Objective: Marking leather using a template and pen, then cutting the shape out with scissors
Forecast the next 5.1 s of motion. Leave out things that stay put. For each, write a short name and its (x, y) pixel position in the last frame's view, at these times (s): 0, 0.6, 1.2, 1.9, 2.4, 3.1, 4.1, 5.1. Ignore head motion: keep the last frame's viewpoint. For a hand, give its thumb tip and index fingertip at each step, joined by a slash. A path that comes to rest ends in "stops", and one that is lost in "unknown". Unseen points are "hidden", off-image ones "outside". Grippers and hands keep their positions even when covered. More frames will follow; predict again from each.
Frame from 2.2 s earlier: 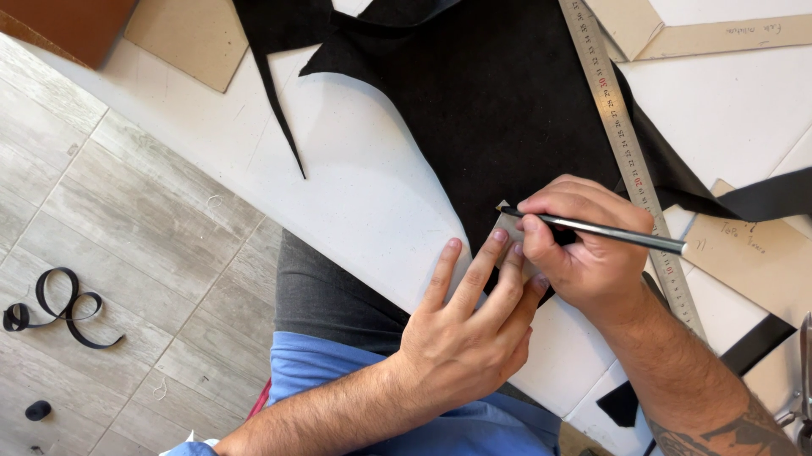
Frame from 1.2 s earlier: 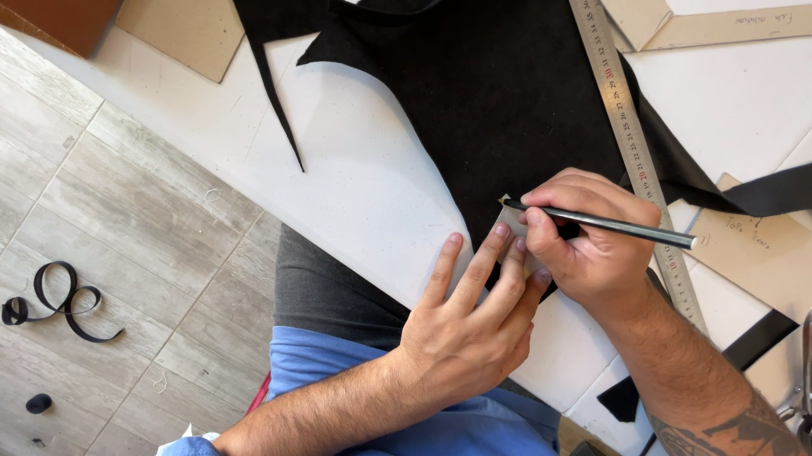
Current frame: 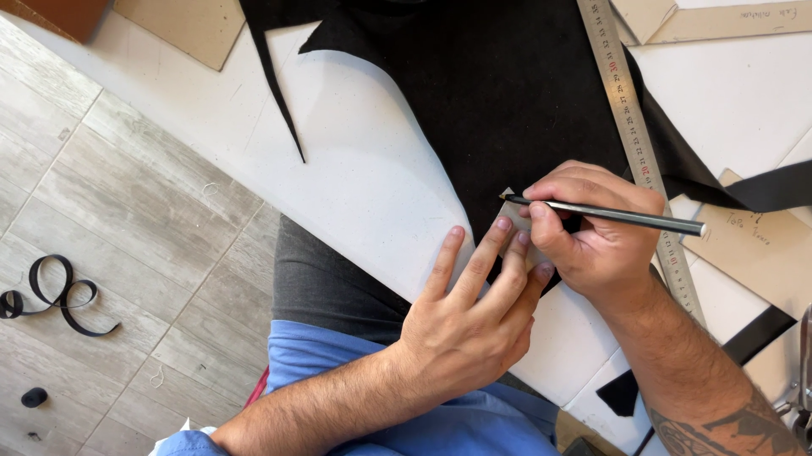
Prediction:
black pen with white end: (604, 213) (608, 211) (598, 215) (590, 219) (574, 235) (786, 226) (603, 343) (691, 339)
left hand: (527, 306)/(545, 262) (528, 306)/(544, 257) (536, 321)/(536, 261) (536, 326)/(531, 265) (534, 323)/(529, 262) (523, 292)/(517, 265) (514, 238)/(498, 261) (510, 234)/(509, 263)
right hand: (533, 194)/(529, 197) (538, 195)/(535, 200) (522, 207)/(522, 215) (516, 224)/(511, 230) (510, 234)/(507, 238) (748, 222)/(742, 212) (544, 292)/(536, 299) (594, 303)/(591, 299)

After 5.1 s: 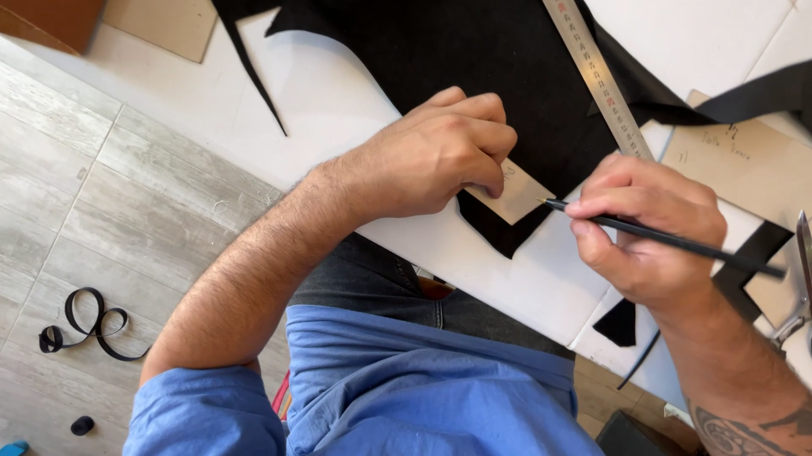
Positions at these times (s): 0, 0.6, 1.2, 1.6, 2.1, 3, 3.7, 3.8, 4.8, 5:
black pen with white end: (660, 236) (593, 246) (600, 243) (615, 193) (619, 195) (632, 192) (638, 197) (638, 196) (641, 171) (680, 179)
left hand: (485, 175)/(487, 202) (498, 182)/(479, 204) (517, 199)/(506, 214) (516, 199)/(518, 211) (504, 193)/(502, 212) (517, 202)/(507, 200) (520, 203)/(518, 195) (521, 202)/(519, 195) (533, 199)/(508, 208) (522, 205)/(509, 216)
right hand: (568, 221)/(565, 218) (526, 231)/(523, 226) (532, 230)/(531, 231) (550, 204)/(544, 209) (549, 207)/(545, 207) (567, 192)/(562, 197) (571, 193)/(566, 199) (570, 193)/(566, 199) (582, 184)/(574, 187) (601, 183)/(591, 186)

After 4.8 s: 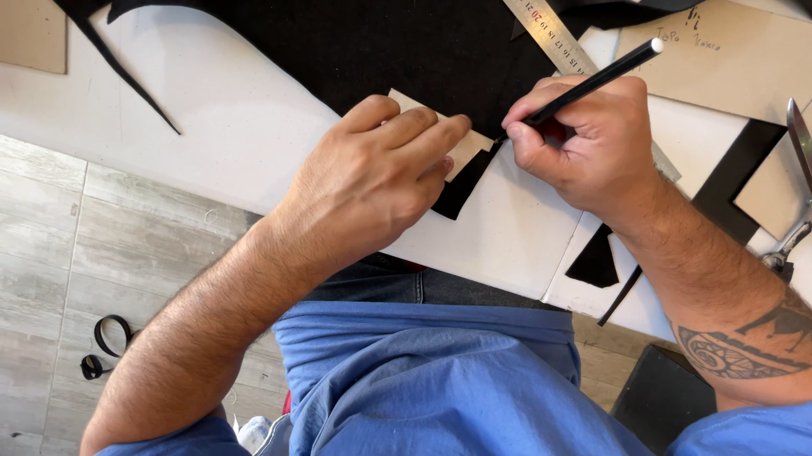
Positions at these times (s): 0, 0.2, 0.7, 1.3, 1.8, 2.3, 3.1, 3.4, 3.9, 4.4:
black pen with white end: (577, 92) (617, 92) (601, 160) (599, 160) (597, 160) (633, 144) (640, 161) (634, 150) (588, 180) (565, 173)
small cardboard template: (450, 142) (450, 142) (450, 142) (450, 142) (450, 142) (450, 142) (438, 139) (440, 138) (424, 119) (324, 27)
left hand: (454, 151)/(433, 166) (436, 161)/(432, 175) (484, 209)/(457, 154) (485, 205)/(459, 154) (484, 202)/(459, 152) (474, 199)/(456, 159) (460, 179)/(440, 161) (451, 175)/(433, 191) (438, 152)/(415, 151) (342, 69)/(312, 37)
right hand: (514, 121)/(509, 127) (530, 116)/(523, 122) (520, 140)/(519, 148) (522, 134)/(524, 144) (518, 133)/(519, 141) (550, 125)/(547, 124) (568, 128)/(558, 126) (570, 123)/(559, 123) (536, 148)/(506, 128) (516, 152)/(502, 123)

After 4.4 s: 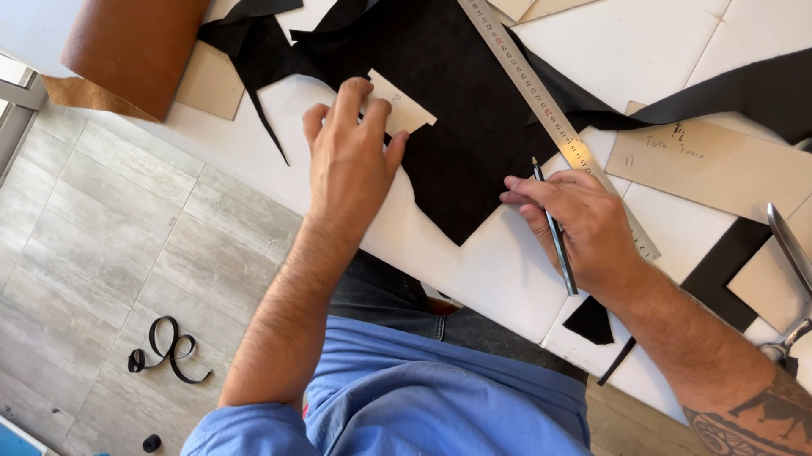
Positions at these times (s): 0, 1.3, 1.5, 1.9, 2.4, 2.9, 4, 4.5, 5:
black pen with white end: (553, 225) (477, 201) (465, 202) (466, 212) (469, 211) (491, 219) (438, 250) (431, 251) (401, 243)
small cardboard template: (396, 108) (395, 186) (392, 184) (391, 186) (392, 183) (400, 190) (389, 190) (378, 190) (378, 190)
large black leather piece: (447, 99) (408, 137) stops
left hand: (403, 135)/(386, 113) (378, 204)/(374, 196) (368, 206)/(367, 187) (368, 195)/(360, 175) (358, 193)/(374, 192) (366, 190)/(388, 194) (371, 188)/(376, 200) stops
right hand: (517, 205)/(508, 183) (447, 195)/(434, 173) (437, 192)/(426, 174) (436, 197)/(427, 190) (442, 192)/(429, 190) (451, 196)/(436, 185) (405, 231)/(407, 234) (395, 233)/(397, 231) (368, 228)/(371, 223)

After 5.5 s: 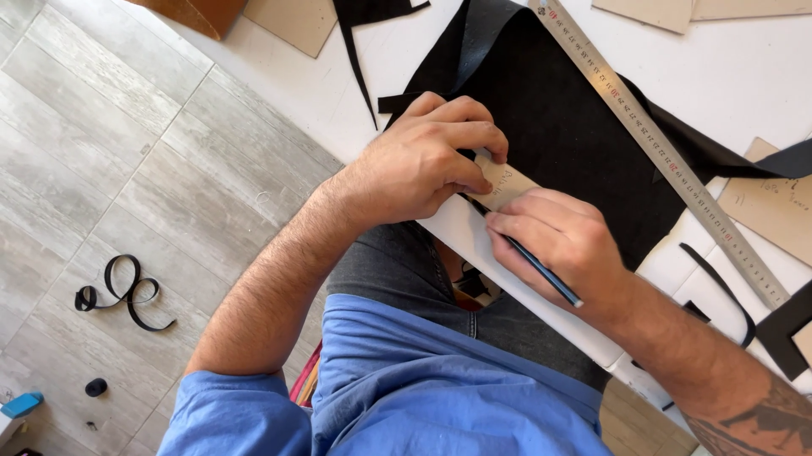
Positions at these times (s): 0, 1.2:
black pen with white end: (525, 253) (564, 268)
right hand: (488, 226)/(491, 223) (517, 242)/(523, 242)

